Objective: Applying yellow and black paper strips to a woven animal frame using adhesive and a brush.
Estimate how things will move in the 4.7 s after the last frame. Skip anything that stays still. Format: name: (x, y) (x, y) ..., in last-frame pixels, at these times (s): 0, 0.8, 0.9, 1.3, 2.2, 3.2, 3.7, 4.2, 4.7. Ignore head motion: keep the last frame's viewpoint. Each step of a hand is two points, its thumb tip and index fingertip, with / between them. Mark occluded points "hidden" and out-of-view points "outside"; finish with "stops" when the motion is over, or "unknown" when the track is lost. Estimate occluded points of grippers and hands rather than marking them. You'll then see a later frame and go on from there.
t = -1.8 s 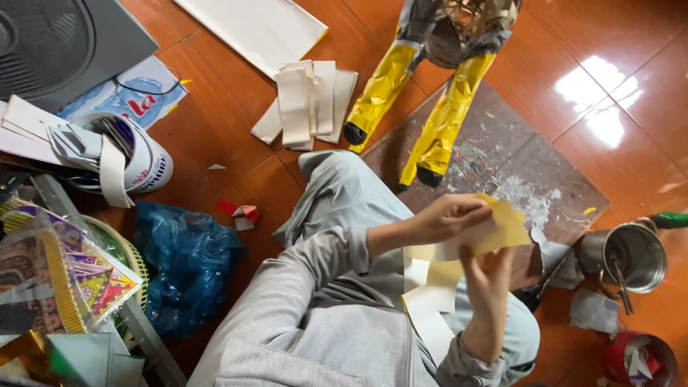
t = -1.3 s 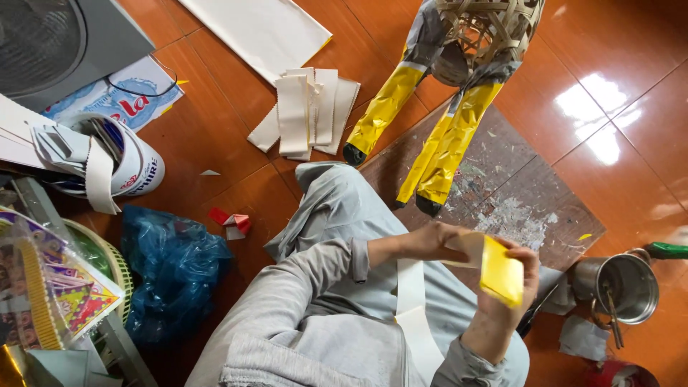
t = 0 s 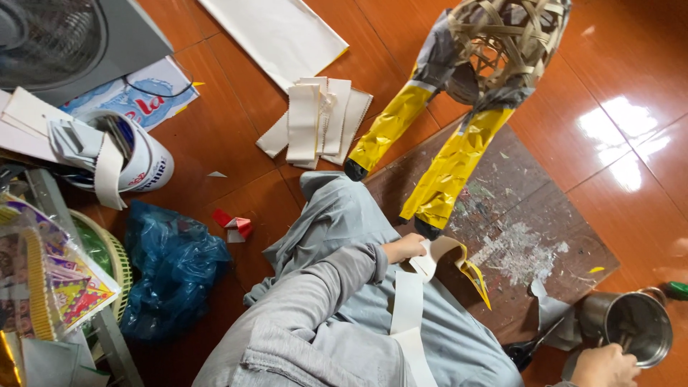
thin glue brush: (625, 342) (631, 371) (640, 368) (624, 352) (582, 329) (610, 338) (618, 342) (525, 301) (513, 223)
yellow paper strip with white back: (454, 253) (452, 266) (457, 263) (474, 267) (465, 214) (468, 217) (469, 220) (468, 234) (476, 238)
left hand: (427, 254)/(431, 250) (418, 266)/(420, 259) (422, 268)/(424, 260) (444, 274)/(448, 267) (439, 247)/(441, 241) (439, 261)/(438, 255) (437, 251)/(436, 243) (440, 265)/(435, 259) (443, 268)/(447, 268)
right hand: (601, 353)/(608, 357) outside/(620, 386) outside/(635, 385) (588, 354)/(601, 354) (574, 326)/(563, 319) (595, 341)/(599, 332) (595, 338)/(597, 337) (523, 319)/(527, 306) (508, 244)/(509, 241)

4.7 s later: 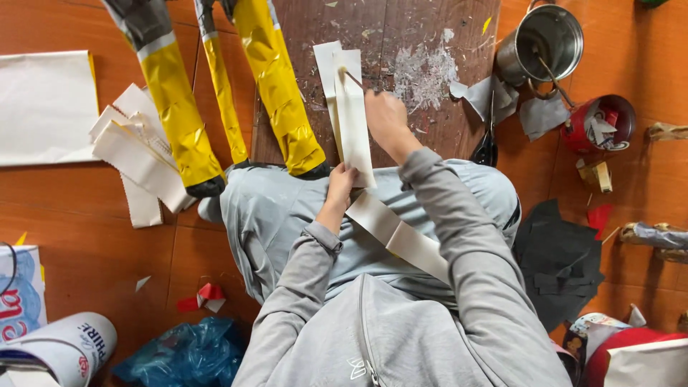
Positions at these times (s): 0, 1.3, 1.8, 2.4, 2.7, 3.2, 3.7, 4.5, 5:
thin glue brush: (358, 84) (394, 200) (384, 115) (377, 121) (430, 125) (527, 132) stops
yellow paper strip with white back: (353, 116) (354, 127) (356, 127) (343, 131) (344, 143) (332, 144) (333, 143) (380, 170) (495, 200)
yellow paper strip with white back: (328, 81) (340, 112) hidden hidden hidden hidden hidden (309, 257) (309, 257)
left hand: (355, 169)/(359, 164) (346, 154)/(361, 148) (360, 189)/(377, 186) (349, 193)/(365, 190) (352, 196)/(368, 193) (346, 192)/(361, 189) (343, 187)/(359, 181) (376, 174)/(372, 166) (265, 155)/(286, 132)
right hand: (374, 102)/(373, 98) (418, 235)/(409, 212) (389, 138)/(383, 129) (388, 137)/(378, 120) (453, 93)/(453, 77) (517, 105)/(498, 102) (479, 108)/(473, 110) (400, 193)/(392, 188) (552, 230)/(554, 206)

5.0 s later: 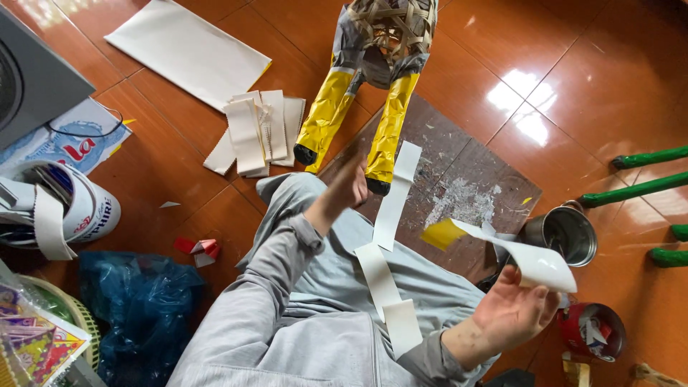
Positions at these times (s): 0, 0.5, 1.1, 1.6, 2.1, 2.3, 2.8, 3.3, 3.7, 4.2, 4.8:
woven bamboo animal frame with yellow legs: (376, 70) (381, 75) (377, 99) (401, 97) (410, 104) stops
yellow paper strip with white back: (516, 253) (516, 276) (501, 266) (491, 260) (496, 259) (496, 255) (461, 193) (442, 188) (446, 162) (401, 133) (401, 138)
left hand: (373, 162)/(390, 163) (395, 174)/(387, 151) (376, 207)/(372, 171) (376, 195)/(364, 154) (317, 376)/outside (316, 374)/outside (350, 196)/(362, 201) (379, 160)/(398, 168) (392, 141)/(407, 145) (397, 144)/(409, 157) (380, 136)/(399, 130)
right hand: (546, 288)/(553, 275) (545, 294)/(547, 282) (530, 290)/(534, 277) (520, 280)/(520, 271) (520, 279)/(522, 267) (517, 258)/(520, 244) (486, 200)/(488, 197) (468, 201)/(470, 194) (471, 159)/(467, 160) (417, 120)/(416, 124) (391, 161)/(398, 137)

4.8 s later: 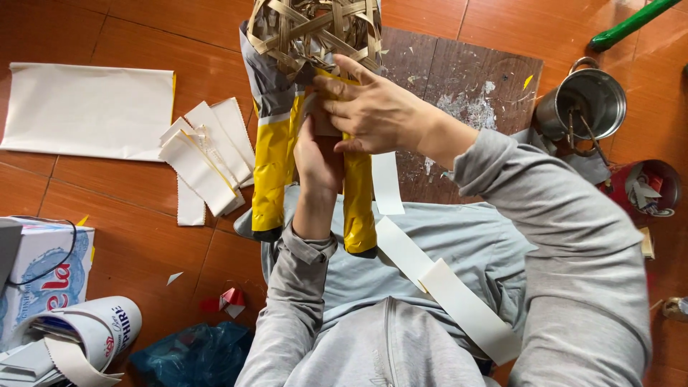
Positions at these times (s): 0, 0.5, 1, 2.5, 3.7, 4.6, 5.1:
woven bamboo animal frame with yellow legs: (310, 70) (311, 72) (317, 68) (305, 60) (301, 52) (293, 81) (297, 90)
yellow paper strip with white back: (328, 108) (310, 110) (318, 90) (345, 76) (330, 80) (321, 86) (313, 83)
left hand: (306, 115)/(323, 93) (304, 113)/(324, 95) (309, 93)/(307, 86) (358, 120)/(308, 61) (353, 122)/(299, 69) (354, 168)/(296, 117) (291, 209)/(340, 198)
right hand: (329, 150)/(322, 114) (328, 132)/(368, 110) (361, 107)/(350, 89) (386, 57)/(376, 63) (355, 52)/(346, 30) (323, 48)/(361, 10) (375, 163)/(367, 163)

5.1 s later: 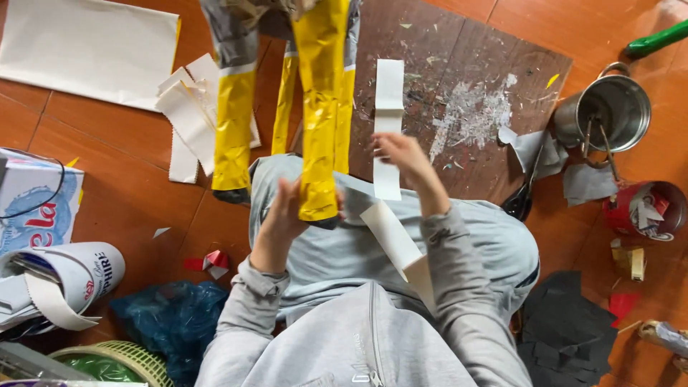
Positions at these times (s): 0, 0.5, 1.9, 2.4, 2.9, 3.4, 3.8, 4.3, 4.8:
woven bamboo animal frame with yellow legs: (301, 48) (282, 52) (288, 52) (285, 52) (283, 50) (280, 49) (287, 51) (266, 38) (266, 38)
yellow paper strip with white back: (320, 43) (279, 48) (288, 51) (285, 53) (287, 48) (302, 44) (310, 42) (301, 47) (301, 47)
left hand: (281, 177)/(335, 173) (265, 188)/(303, 152) (280, 193)/(314, 160) (280, 197)/(313, 166) (277, 199)/(311, 164) (283, 200)/(316, 189) (288, 204)/(319, 188) (368, 166)/(383, 165) (388, 173)/(393, 178)
right hand: (380, 140)/(372, 139) (335, 77)/(302, 74) (329, 62)/(282, 66) (321, 55)/(277, 60) (328, 85)/(279, 86) (333, 93)/(285, 92) (300, 134)/(296, 94) (368, 189)/(380, 175) (382, 184)/(382, 177)

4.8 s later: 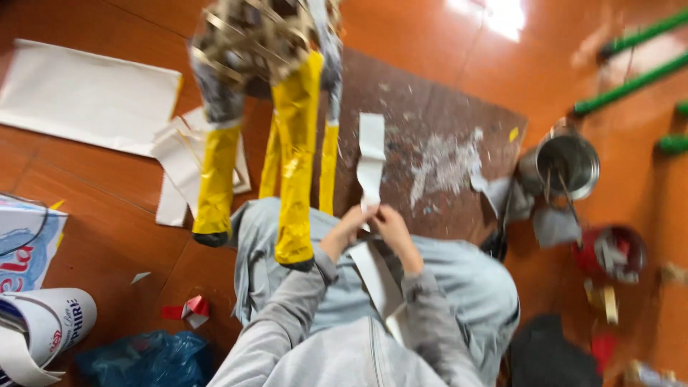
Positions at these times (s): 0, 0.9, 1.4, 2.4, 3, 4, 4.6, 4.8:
thin glue brush: (548, 185) (564, 180) (531, 172) (384, 142) (408, 228) (409, 117) (420, 122) (422, 117)
yellow paper strip with white back: (371, 167) (367, 169) (369, 169) (375, 155) (391, 162) (392, 155) (397, 157) (396, 160)
left hand: (375, 206)/(380, 211) (370, 209)/(368, 200) (370, 208)/(370, 202) (372, 206)/(378, 205) (382, 189)/(396, 191) (388, 198)/(399, 203) (392, 198)/(401, 202) (393, 201)/(404, 207)
right hand: (370, 216)/(369, 210) (570, 195)/(572, 192) (519, 194)/(510, 192) (399, 176)/(393, 157) (426, 268)/(422, 249) (409, 142)/(408, 138) (422, 155)/(420, 137) (417, 146)/(414, 134)

